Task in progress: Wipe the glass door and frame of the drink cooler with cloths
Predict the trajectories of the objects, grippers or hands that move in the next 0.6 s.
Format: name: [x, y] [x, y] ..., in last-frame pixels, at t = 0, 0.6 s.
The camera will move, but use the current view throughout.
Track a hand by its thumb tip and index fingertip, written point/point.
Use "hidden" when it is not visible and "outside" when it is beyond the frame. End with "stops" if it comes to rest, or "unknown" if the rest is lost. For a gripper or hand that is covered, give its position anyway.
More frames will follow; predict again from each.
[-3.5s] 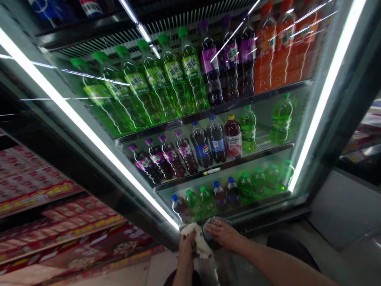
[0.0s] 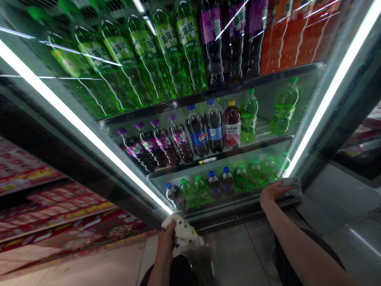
cream polka-dot cloth: [183, 231] [191, 229]
left hand: [176, 221]/[174, 223] [184, 218]/[182, 218]

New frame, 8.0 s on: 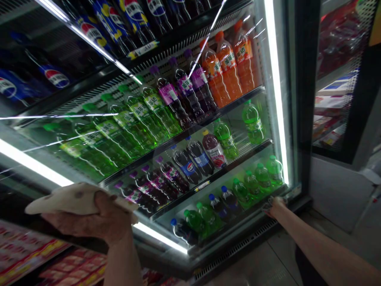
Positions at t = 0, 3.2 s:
cream polka-dot cloth: [74, 200] [188, 220]
left hand: [112, 194]/[63, 207] [199, 222]/[186, 214]

